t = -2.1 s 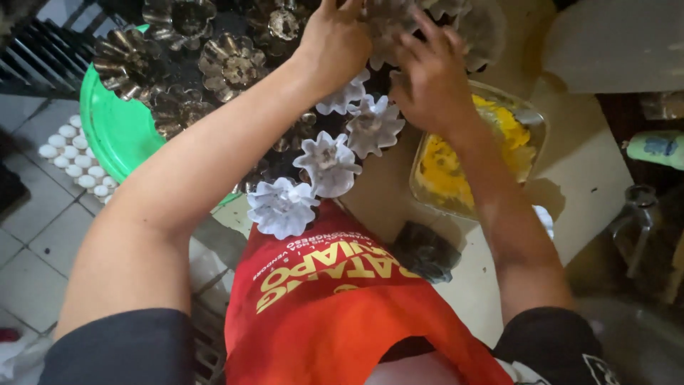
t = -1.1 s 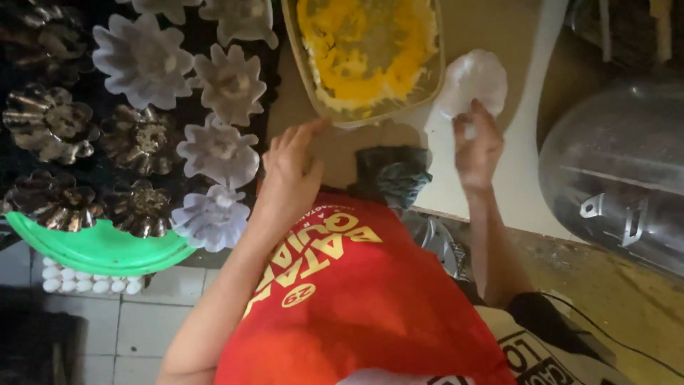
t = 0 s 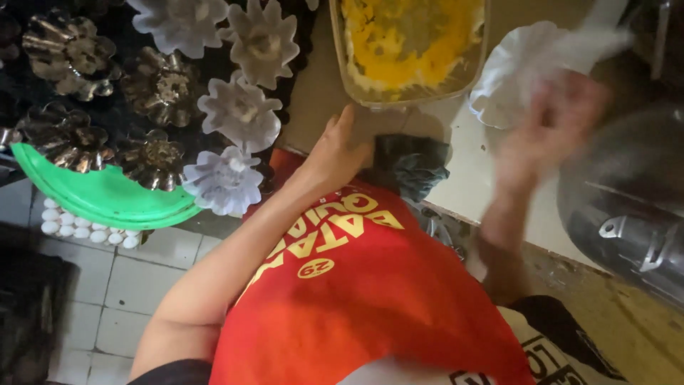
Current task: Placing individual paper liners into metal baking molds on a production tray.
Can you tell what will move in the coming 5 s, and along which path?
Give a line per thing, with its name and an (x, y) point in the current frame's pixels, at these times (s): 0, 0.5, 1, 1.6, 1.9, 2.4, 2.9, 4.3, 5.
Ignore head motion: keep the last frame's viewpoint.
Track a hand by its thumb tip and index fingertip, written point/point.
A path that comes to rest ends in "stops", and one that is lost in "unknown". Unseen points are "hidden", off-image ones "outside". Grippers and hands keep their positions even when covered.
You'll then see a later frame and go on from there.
white fluted paper liner: (572, 56) (356, 71) (231, 104) (121, 125) (143, 103) (160, 96) (160, 88) stops
white fluted paper liner: hidden hidden hidden hidden hidden (452, 119) (452, 119) (365, 46) (360, 60)
left hand: (365, 146)/(349, 107) (362, 141)/(356, 107) (171, 231)/(179, 209) (121, 165)/(130, 158) (151, 142)/(158, 135) (144, 139)/(165, 134) (292, 219)/(319, 203) (357, 146)/(346, 106) (355, 149)/(348, 105)
right hand: (541, 81)/(553, 77) (363, 81)/(356, 70) (249, 109)/(238, 100) (185, 163)/(144, 144) (157, 169)/(146, 130) (299, 192)/(294, 187) (432, 145)/(447, 126) (383, 71)/(380, 66) (368, 82)/(355, 58)

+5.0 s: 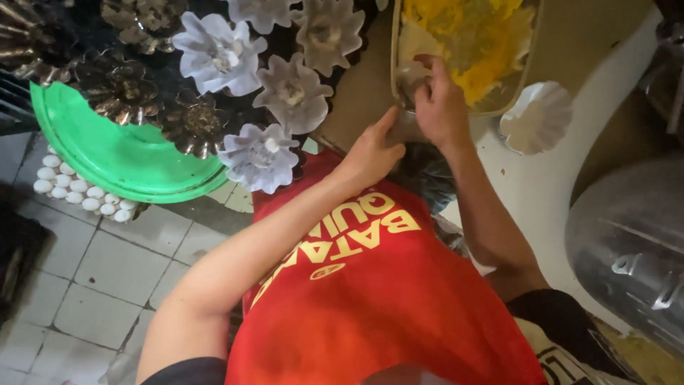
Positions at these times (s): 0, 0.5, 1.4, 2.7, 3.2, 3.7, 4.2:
white fluted paper liner: (415, 64) (406, 71) (173, 148) (191, 135) stops
white fluted paper liner: hidden hidden (500, 148) (250, 52) outside (523, 71) (419, 79)
left hand: (398, 147)/(395, 105) (327, 175)/(355, 146) (141, 206)/(137, 185) (132, 177)/(116, 161) (355, 155)/(379, 137) (416, 154)/(411, 132) (396, 135)/(405, 105)
right hand: (423, 84)/(415, 60) (424, 66)/(420, 60) (426, 196)/(437, 167) (294, 67)/(294, 69) (663, 123)/outside (515, 79)/(529, 67) (426, 73)/(424, 75)

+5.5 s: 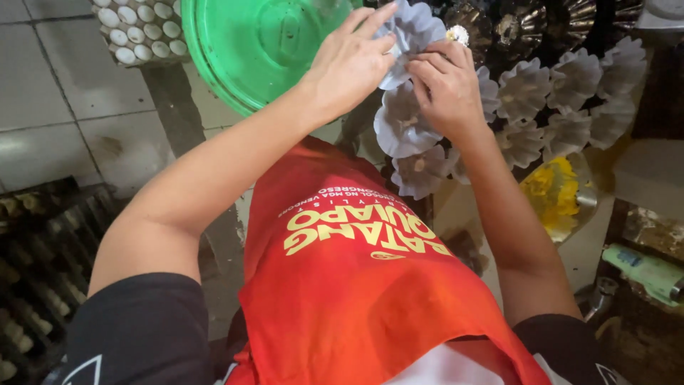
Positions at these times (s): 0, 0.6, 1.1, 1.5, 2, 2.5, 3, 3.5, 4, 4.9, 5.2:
white fluted paper liner: (406, 121) (406, 121) (413, 113) (411, 112) (419, 115) stops
white fluted paper liner: hidden hidden hidden hidden (534, 275) (534, 275) (545, 277) (566, 211) (539, 207) (494, 38) (481, 35)
left hand: (382, 64)/(382, 63) (381, 68)/(375, 66) (383, 134)/(391, 132) (387, 127)/(385, 131) (400, 120)/(422, 116) (443, 138)/(473, 137) (525, 220)/(540, 220) (508, 234)/(509, 207) (509, 225)/(518, 204) (476, 47)/(498, 37) (457, 49)/(448, 53)
right hand: (410, 69)/(408, 66) (399, 77)/(399, 60) (401, 161)/(412, 127) (394, 148)/(414, 121) (442, 164)/(455, 135) (476, 267)/(491, 260) (531, 276)/(534, 280) (565, 225)/(580, 218) (548, 218)/(545, 207) (517, 57)/(504, 47) (494, 74)/(492, 61)

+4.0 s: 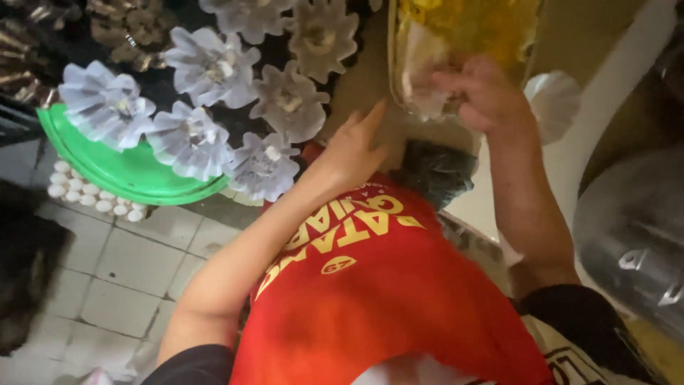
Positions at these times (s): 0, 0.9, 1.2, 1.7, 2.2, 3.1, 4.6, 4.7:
white fluted paper liner: (423, 71) (105, 51) (127, 37) (135, 35) (126, 25) stops
white fluted paper liner: hidden hidden hidden (408, 171) (545, 110) (424, 61) outside outside
left hand: (377, 147)/(382, 104) (81, 96)/(76, 65) (120, 81)/(126, 87) (115, 82)/(128, 88) (270, 89)/(313, 30) (402, 146)/(402, 110) outside outside
right hand: (426, 85)/(424, 67) (114, 53)/(100, 57) (159, 63)/(135, 63) (192, 51)/(143, 27) (508, 139)/(535, 120) (425, 95)/(411, 72) (166, 18)/outside (165, 19)/outside

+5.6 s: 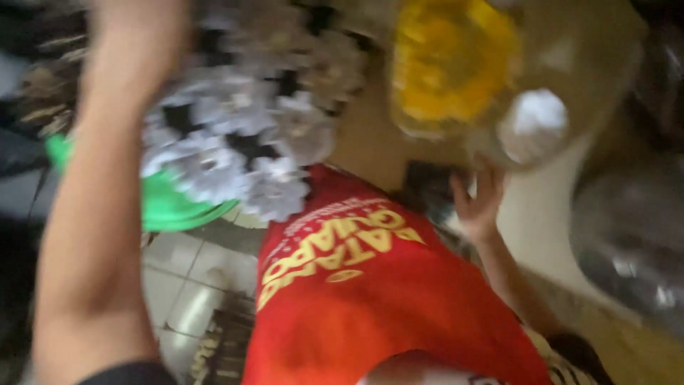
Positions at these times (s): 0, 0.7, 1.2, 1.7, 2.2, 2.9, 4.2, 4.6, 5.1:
white fluted paper liner: (533, 125) (544, 99) (413, 88) (391, 38) outside outside hidden hidden outside
white fluted paper liner: hidden hidden hidden hidden hidden hidden (486, 66) (417, 84) outside
right hand: (452, 178)/(467, 175) (526, 114)/(538, 115) (412, 110)/(406, 94) (403, 60)/(418, 53) outside outside (487, 100)/(483, 92) (422, 101)/(418, 90) outside

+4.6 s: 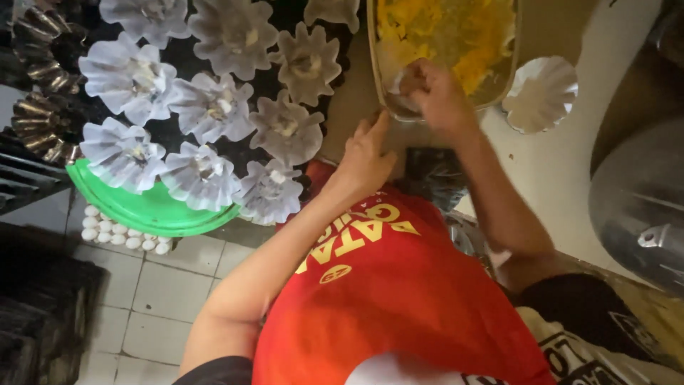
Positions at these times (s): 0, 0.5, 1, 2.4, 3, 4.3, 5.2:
white fluted paper liner: (402, 71) outside outside hidden hidden hidden outside
white fluted paper liner: (541, 94) (541, 94) (541, 94) (541, 94) (552, 90) (329, 56) (2, 151)
left hand: (384, 155)/(383, 113) (255, 36)/outside outside (321, 26)/outside (386, 154)/(410, 124) (308, 198)/(324, 163) (21, 189)/(14, 172)
right hand: (409, 88)/(404, 77) outside outside (459, 167)/(461, 167) (533, 118)/(538, 115) (341, 68)/(334, 47) (51, 183)/(23, 166)

